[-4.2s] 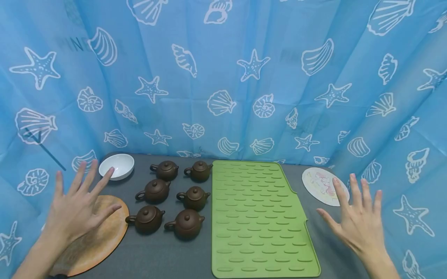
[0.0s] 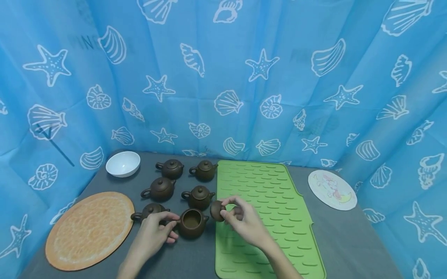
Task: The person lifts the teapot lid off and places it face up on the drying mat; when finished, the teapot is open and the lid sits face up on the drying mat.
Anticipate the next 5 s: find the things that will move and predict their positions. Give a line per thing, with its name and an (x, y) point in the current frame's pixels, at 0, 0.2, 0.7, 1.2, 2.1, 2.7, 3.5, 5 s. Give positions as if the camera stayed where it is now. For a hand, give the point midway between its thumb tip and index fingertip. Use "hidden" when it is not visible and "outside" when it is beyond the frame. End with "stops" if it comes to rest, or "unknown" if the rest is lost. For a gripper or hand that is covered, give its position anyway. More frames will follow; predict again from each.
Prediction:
brown clay teapot lid: (218, 211) (226, 208) (233, 203) (231, 210) (230, 213) stops
left hand: (181, 221) (181, 221) (181, 221) (181, 221) (181, 221) (182, 220) (189, 196) (192, 191)
right hand: (225, 209) (231, 200) (234, 203) (235, 211) (231, 212) (233, 208) (215, 197) (203, 190)

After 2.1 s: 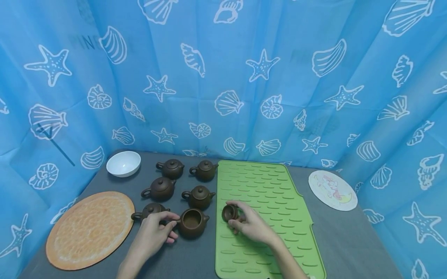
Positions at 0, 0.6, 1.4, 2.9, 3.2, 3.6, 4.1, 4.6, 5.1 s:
brown clay teapot lid: (200, 192) (200, 192) (200, 192) (198, 192) (203, 194) (219, 197) (236, 193) (245, 198) (248, 207)
left hand: (181, 221) (182, 219) (189, 196) (192, 191) stops
right hand: (232, 212) (233, 208) (215, 197) (203, 190) (209, 193) (225, 195) (241, 189) (246, 198) (252, 208)

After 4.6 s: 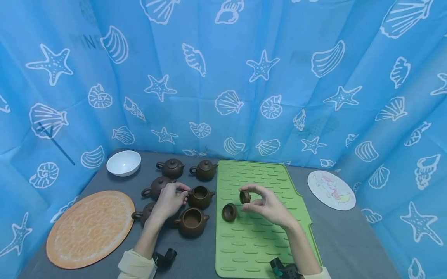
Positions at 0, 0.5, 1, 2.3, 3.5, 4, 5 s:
brown clay teapot lid: (244, 197) (248, 206) (250, 213) stops
left hand: (192, 191) (192, 191) (192, 191) (192, 191) (198, 169) stops
right hand: (246, 198) (252, 207) (254, 214) (253, 208) (220, 171) (211, 163) (210, 163)

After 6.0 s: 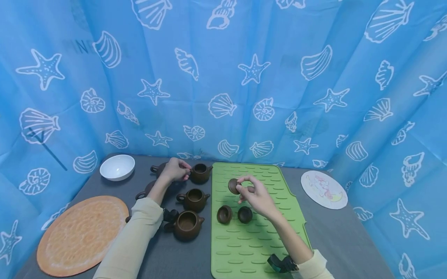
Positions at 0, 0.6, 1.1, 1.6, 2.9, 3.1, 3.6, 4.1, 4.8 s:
brown clay teapot lid: (235, 186) (256, 198) (265, 210) (264, 215) stops
left hand: (194, 170) (194, 170) (194, 170) (194, 169) (183, 169) (177, 168) (167, 166) (159, 165) (159, 165)
right hand: (241, 185) (260, 194) (268, 211) (267, 214) (264, 209) (262, 204) (244, 191) (216, 182) (179, 168)

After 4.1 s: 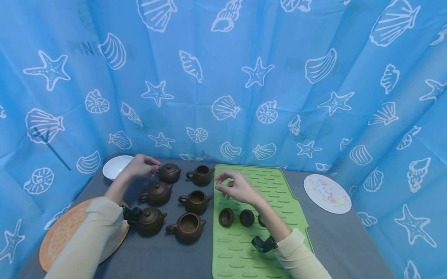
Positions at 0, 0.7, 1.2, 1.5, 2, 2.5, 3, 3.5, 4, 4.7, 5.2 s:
brown clay teapot lid: (168, 168) (168, 168) (168, 168) (164, 168) (166, 168) (173, 161) (195, 167) (216, 177) (226, 186) (226, 194) (225, 196)
right hand: (219, 184) (182, 169) (169, 164) (170, 166) (172, 166) (179, 159) (201, 166) (223, 174) (230, 182) (229, 195) (228, 197)

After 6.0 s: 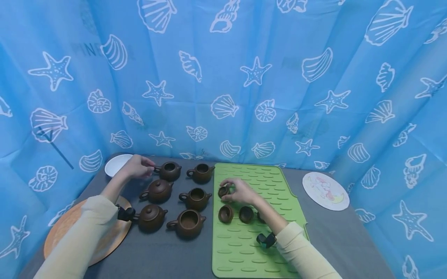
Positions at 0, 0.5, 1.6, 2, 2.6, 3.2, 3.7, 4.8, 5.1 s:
brown clay teapot lid: (159, 186) (159, 186) (159, 186) (157, 186) (157, 185) (169, 188) (206, 185) (242, 184) (244, 189)
left hand: (158, 167) (155, 174) (147, 193) stops
right hand: (226, 193) (224, 186) (172, 182) (162, 182) (160, 183) (174, 185) (212, 183) (242, 186) (246, 189)

